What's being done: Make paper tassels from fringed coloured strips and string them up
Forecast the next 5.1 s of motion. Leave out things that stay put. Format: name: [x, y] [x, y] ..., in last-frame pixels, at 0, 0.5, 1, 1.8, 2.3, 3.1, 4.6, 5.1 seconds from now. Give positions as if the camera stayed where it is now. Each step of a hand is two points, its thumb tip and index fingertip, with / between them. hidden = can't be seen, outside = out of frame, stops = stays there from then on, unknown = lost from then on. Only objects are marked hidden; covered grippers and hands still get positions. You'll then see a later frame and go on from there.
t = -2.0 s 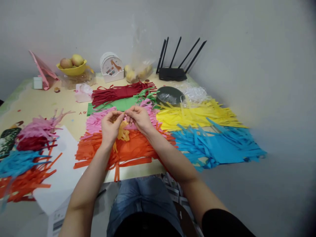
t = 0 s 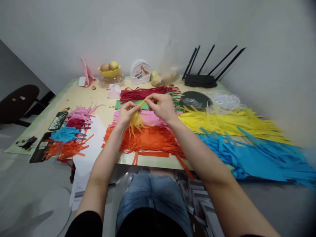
yellow paper tassel: [136, 119] [97, 98] hidden hidden [88, 103] stops
yellow fringed paper strip: hidden hidden hidden [244, 93] [211, 93] [144, 94] [156, 102] [158, 91]
left hand: [142, 105]/[136, 108] [101, 93]/[101, 93] unknown
right hand: [145, 100]/[144, 105] [151, 104]/[148, 104] [253, 120]/[247, 117] [225, 113]/[227, 109] [237, 101]/[233, 98] [155, 94]/[157, 94] [165, 102]/[166, 105] [173, 90]/[169, 91]

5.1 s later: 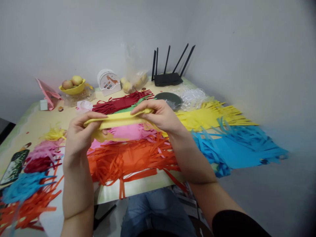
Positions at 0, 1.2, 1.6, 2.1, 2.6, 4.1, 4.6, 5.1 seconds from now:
yellow fringed paper strip: [120, 119] [120, 116] [121, 115] [124, 114] [121, 115] [123, 122] [118, 120] [104, 122]
left hand: [103, 121]/[103, 120] [107, 119]/[107, 115] [108, 119]/[107, 124] [114, 120]/[113, 116] [111, 119]/[111, 116] [118, 121]/[120, 120] [111, 110]/[112, 110] [95, 103]/[90, 102]
right hand: [135, 115]/[131, 116] [137, 115]/[133, 113] [137, 112]/[134, 116] [138, 114]/[135, 114] [135, 113]/[130, 112] [121, 127]/[122, 124] [112, 111]/[111, 111] [162, 90]/[164, 90]

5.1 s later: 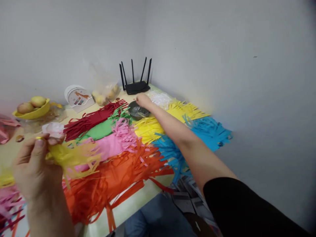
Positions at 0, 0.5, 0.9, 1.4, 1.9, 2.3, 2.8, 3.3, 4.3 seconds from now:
yellow fringed paper strip: [68, 155] [89, 153] [89, 157] [89, 168] [87, 187] [86, 192] [102, 202] [99, 220] [76, 194]
small silver twist tie: hidden hidden [133, 103] [95, 147] [92, 160] [96, 173] [95, 175] hidden hidden
left hand: [51, 137]/[46, 136] [85, 136]/[83, 134] [88, 136]/[86, 135] [95, 144]/[94, 145] [92, 158]/[91, 158] [97, 175]/[98, 175] [96, 177]/[93, 176] [88, 195]/[85, 186] [51, 180]/[53, 171]
right hand: [133, 102]/[135, 102] [137, 111]/[138, 108] [132, 105]/[133, 105] [93, 151]/[98, 144] [90, 168]/[95, 156] [94, 185]/[100, 171] [91, 187]/[97, 172] [82, 207]/[90, 190] [69, 161]/[73, 160]

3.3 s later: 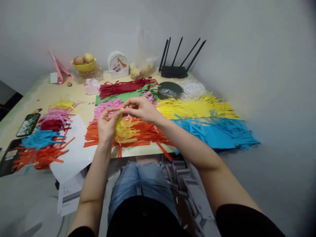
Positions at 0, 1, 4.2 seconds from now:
yellow fringed paper strip: [123, 129] [107, 119] hidden
left hand: [122, 111]/[118, 111] [98, 100]/[98, 98] unknown
right hand: [120, 112]/[122, 112] [114, 90]/[114, 93] [140, 107]/[139, 109]

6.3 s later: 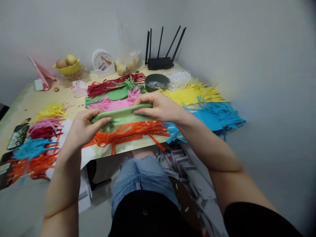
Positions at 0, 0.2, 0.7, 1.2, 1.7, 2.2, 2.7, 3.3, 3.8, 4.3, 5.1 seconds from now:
green fringed paper strip: [121, 115] [121, 117] [120, 123] [122, 119] [123, 121] [121, 120] [123, 120] [123, 122] [133, 118] [128, 111] [97, 95]
left hand: [113, 119]/[106, 125] [111, 120]/[104, 123] [105, 128]/[105, 130] [111, 125]/[103, 125] [109, 125]/[108, 121] [109, 125]/[108, 129] [112, 126]/[111, 126] [114, 127]/[112, 129] [120, 118]/[122, 121] [113, 106]/[116, 103] [91, 74]/[87, 81]
right hand: [133, 114]/[137, 115] [134, 115]/[135, 115] [142, 119]/[135, 123] [136, 118]/[133, 114] [136, 118]/[134, 118] [135, 116]/[133, 120] [136, 118]/[134, 117] [137, 122]/[132, 124] [133, 122]/[125, 118] [118, 104]/[117, 106] [149, 76]/[150, 77]

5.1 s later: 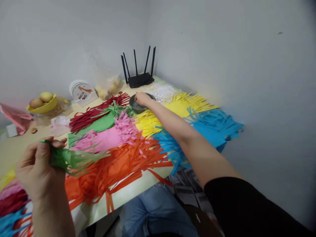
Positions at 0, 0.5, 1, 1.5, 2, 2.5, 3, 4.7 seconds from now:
green fringed paper strip: [69, 159] [89, 159] [100, 164] [97, 182] [102, 181] [101, 178] [100, 182] [13, 173]
small silver twist tie: hidden hidden [92, 155] [86, 182] [89, 181] [86, 183] [88, 189] hidden
left hand: [54, 138]/[53, 145] [79, 142]/[77, 140] [90, 157]/[89, 155] [84, 183]/[86, 181] [87, 185]/[90, 184] [85, 188]/[85, 188] [88, 188]/[87, 186] unknown
right hand: [134, 101]/[135, 101] [135, 102]/[137, 101] [93, 159]/[96, 153] [84, 189]/[88, 180] [88, 187]/[89, 180] [78, 201]/[88, 179] [77, 209]/[90, 185] unknown

